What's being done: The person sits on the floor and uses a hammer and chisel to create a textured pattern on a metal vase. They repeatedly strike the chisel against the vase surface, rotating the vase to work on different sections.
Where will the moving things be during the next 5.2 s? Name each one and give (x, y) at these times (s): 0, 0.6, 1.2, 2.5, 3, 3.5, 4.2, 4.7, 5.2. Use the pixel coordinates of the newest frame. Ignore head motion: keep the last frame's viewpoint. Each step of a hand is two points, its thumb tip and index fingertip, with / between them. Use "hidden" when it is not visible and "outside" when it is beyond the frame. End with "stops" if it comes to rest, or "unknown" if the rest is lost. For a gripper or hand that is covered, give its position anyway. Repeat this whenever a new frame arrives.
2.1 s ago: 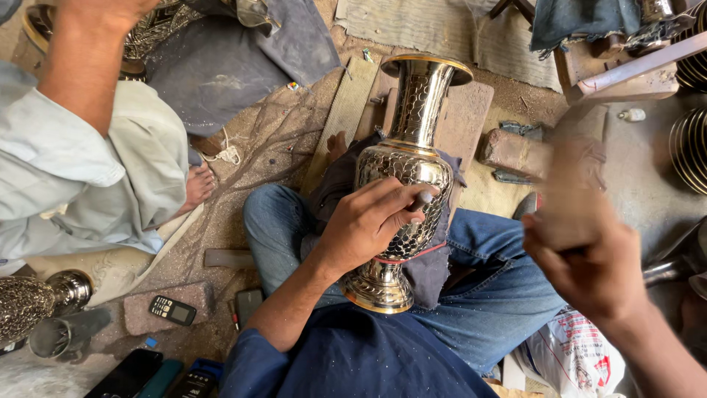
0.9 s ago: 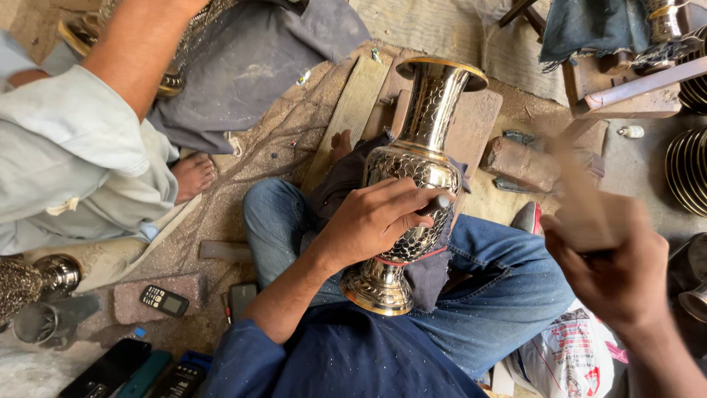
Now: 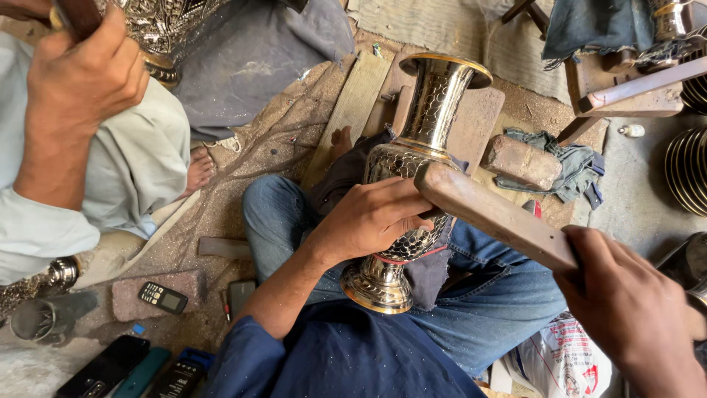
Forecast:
wooden mallet stick: (510, 223) (534, 212) (617, 212) (620, 267) (601, 207) (623, 209) (566, 250) (641, 228) (617, 175)
small metal chisel: (429, 212) (432, 204) (433, 201) (440, 196) (445, 199) (448, 201) (448, 205) (422, 177) (444, 194)
left hand: (433, 227)/(443, 197) (434, 219)/(440, 192) (433, 218)/(441, 191) (431, 218)/(445, 189) (433, 219)/(452, 188) (434, 221)/(457, 189) (434, 224)/(459, 192) (423, 204)/(441, 181) (431, 213)/(451, 181)
right hand: (562, 275)/(580, 247) (586, 264)/(609, 234) (574, 266)/(623, 242) (579, 255)/(603, 237) (562, 245)/(608, 223) (578, 249)/(620, 227) (605, 298)/(626, 268) (572, 266)/(588, 251) (568, 230)/(614, 212)

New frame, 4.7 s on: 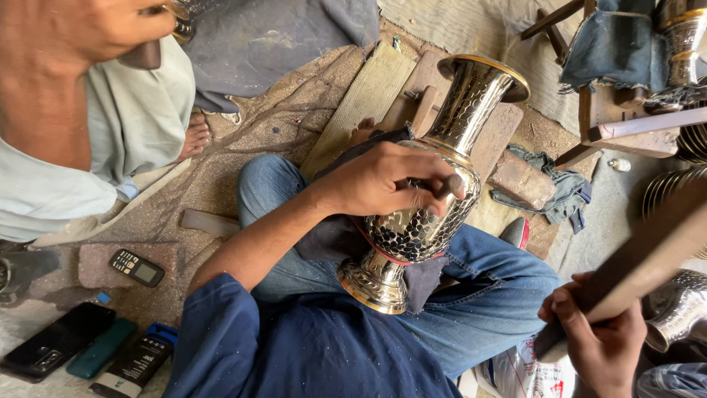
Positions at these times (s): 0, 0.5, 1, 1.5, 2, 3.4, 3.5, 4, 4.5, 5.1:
wooden mallet stick: (632, 271) (628, 220) (520, 207) (518, 208) (535, 211) (641, 272) (552, 230) (551, 230) (567, 235) (626, 255)
small metal chisel: (446, 188) (462, 209) (456, 205) (450, 199) (457, 201) (465, 202) stops
left hand: (442, 216)/(464, 196) (446, 226)/(472, 197) stops
right hand: (561, 296)/(576, 284) (570, 264)/(616, 254) (546, 245)/(572, 231) (549, 250)/(568, 233) (558, 256)/(582, 233) (592, 270)/(614, 254) (572, 273)/(592, 244) (569, 282)/(588, 249) (573, 291)/(600, 260) (591, 281)/(639, 276)

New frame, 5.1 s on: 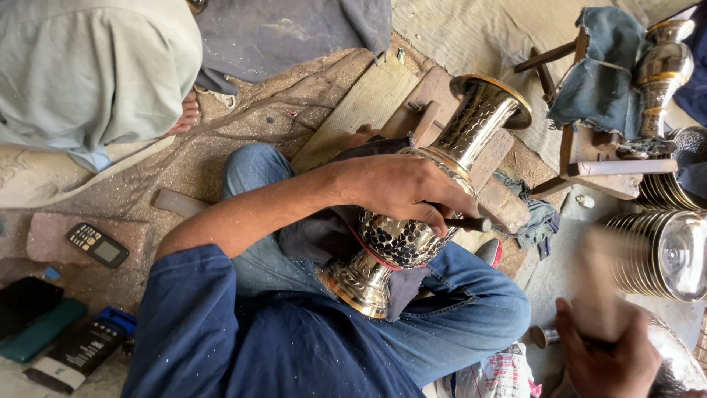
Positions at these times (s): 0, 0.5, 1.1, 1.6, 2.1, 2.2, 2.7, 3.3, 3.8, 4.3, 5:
wooden mallet stick: (597, 287) (575, 282) (555, 295) (554, 294) (538, 284) (561, 283) (615, 278) (637, 248) (542, 246) (548, 260) (543, 281)
small metal chisel: (467, 223) (468, 220) (470, 229) (468, 236) (467, 240) (481, 218) (468, 206) (471, 213) (470, 220) (474, 228) (478, 234)
left hand: (447, 237)/(479, 213) (447, 236)/(480, 216) (446, 238)/(483, 224) (445, 243)/(483, 234) (453, 228)/(477, 239) (471, 217)/(495, 219) (460, 224)/(480, 196) (462, 235)/(484, 201) (459, 239)/(476, 212) (465, 246)/(492, 213) (458, 238)/(495, 224)
right hand: (563, 308)/(605, 307) (557, 331)/(595, 306) (551, 332)/(580, 313) (548, 315)/(575, 311) (542, 313)/(568, 302) (551, 318)/(582, 304) (543, 295)/(564, 288) (561, 262)/(593, 249) (542, 279)/(570, 262) (562, 293)/(589, 281) (553, 334)/(579, 321)

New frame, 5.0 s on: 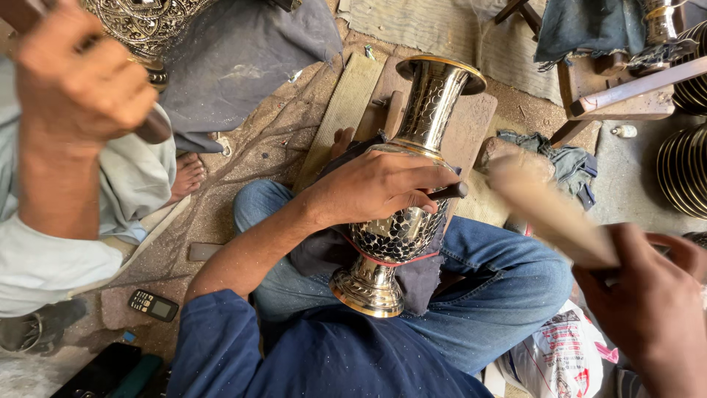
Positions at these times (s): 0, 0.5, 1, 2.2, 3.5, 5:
wooden mallet stick: (558, 219) (533, 219) (528, 213) (569, 189) (506, 153) (505, 188)
small metal chisel: (447, 192) (452, 195) (451, 198) (428, 173) (427, 170) (420, 180)
left hand: (433, 203)/(458, 178) (434, 211)/(466, 181) (435, 213)/(458, 187) (425, 194)/(435, 159) (425, 194)/(430, 165) (419, 201)/(426, 170)
right hand: (586, 271)/(608, 250) (551, 240)/(566, 232) (552, 248)/(572, 234) (610, 254)/(620, 199) (521, 211)/(538, 166) (556, 238)/(564, 206)

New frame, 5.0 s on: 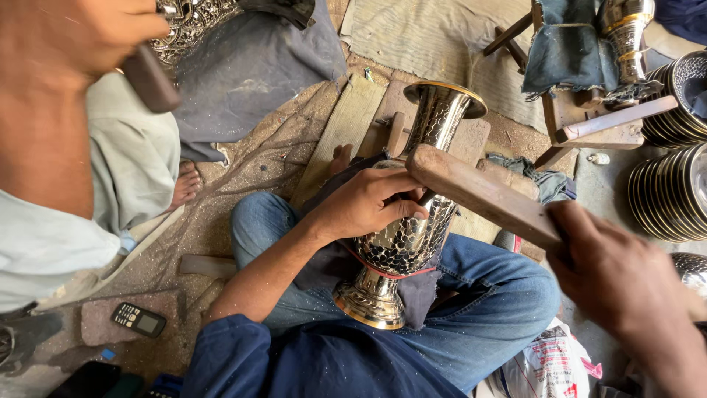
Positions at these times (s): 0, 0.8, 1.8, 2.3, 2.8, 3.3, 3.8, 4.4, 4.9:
wooden mallet stick: (503, 205) (620, 203) (529, 249) (561, 229) (557, 212) (560, 225) (560, 231) (531, 227) (532, 199)
small metal chisel: (426, 197) (435, 198) (437, 209) (427, 173) (437, 181) (452, 198) (456, 198) (458, 193) (423, 184)
left hand: (426, 216)/(432, 187) (425, 218)/(442, 185) (424, 222)/(446, 195) (435, 193)/(438, 160) (441, 205)/(449, 176) (451, 216)/(459, 187) (451, 215)/(464, 184) (447, 202)/(461, 179) (433, 200)/(432, 178)
right hand: (551, 252)/(558, 223) (574, 261)/(613, 242) (561, 303)/(579, 261) (555, 275)/(594, 248) (554, 260)/(592, 233) (563, 278)/(594, 258) (566, 284)/(591, 251) (567, 274)/(585, 253) (582, 241)/(592, 206)

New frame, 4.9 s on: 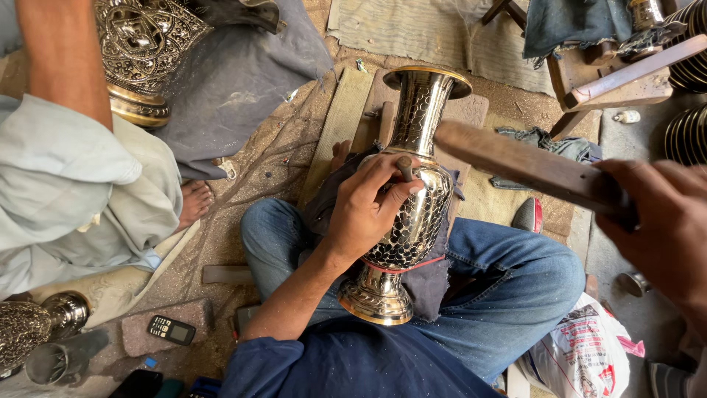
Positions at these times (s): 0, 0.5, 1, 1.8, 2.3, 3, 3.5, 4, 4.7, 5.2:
wooden mallet stick: (538, 171) (519, 148) (561, 106) (474, 152) (486, 145) (600, 90) (593, 85) (512, 109) (563, 165) (558, 190)
small metal chisel: (407, 169) (407, 164) (412, 161) (414, 169) (420, 164) (424, 160) (424, 161) (425, 160) stops
left hand: (419, 184)/(415, 162) (420, 181)/(408, 164) (419, 181)/(416, 154) (423, 180)/(414, 160) (426, 183)/(426, 154) (427, 186)/(430, 152) (427, 186)/(431, 152) (429, 184)/(428, 151) (434, 184)/(437, 150) (425, 176)/(430, 158)
right hand: (598, 211)/(604, 171) (592, 202)/(592, 161) (565, 171)/(610, 137) (534, 180)/(542, 148) (544, 173)/(557, 151) (536, 138)/(562, 97) (530, 156)/(561, 117) (544, 166)/(567, 114) (591, 236)/(612, 198) (624, 232)/(621, 202)

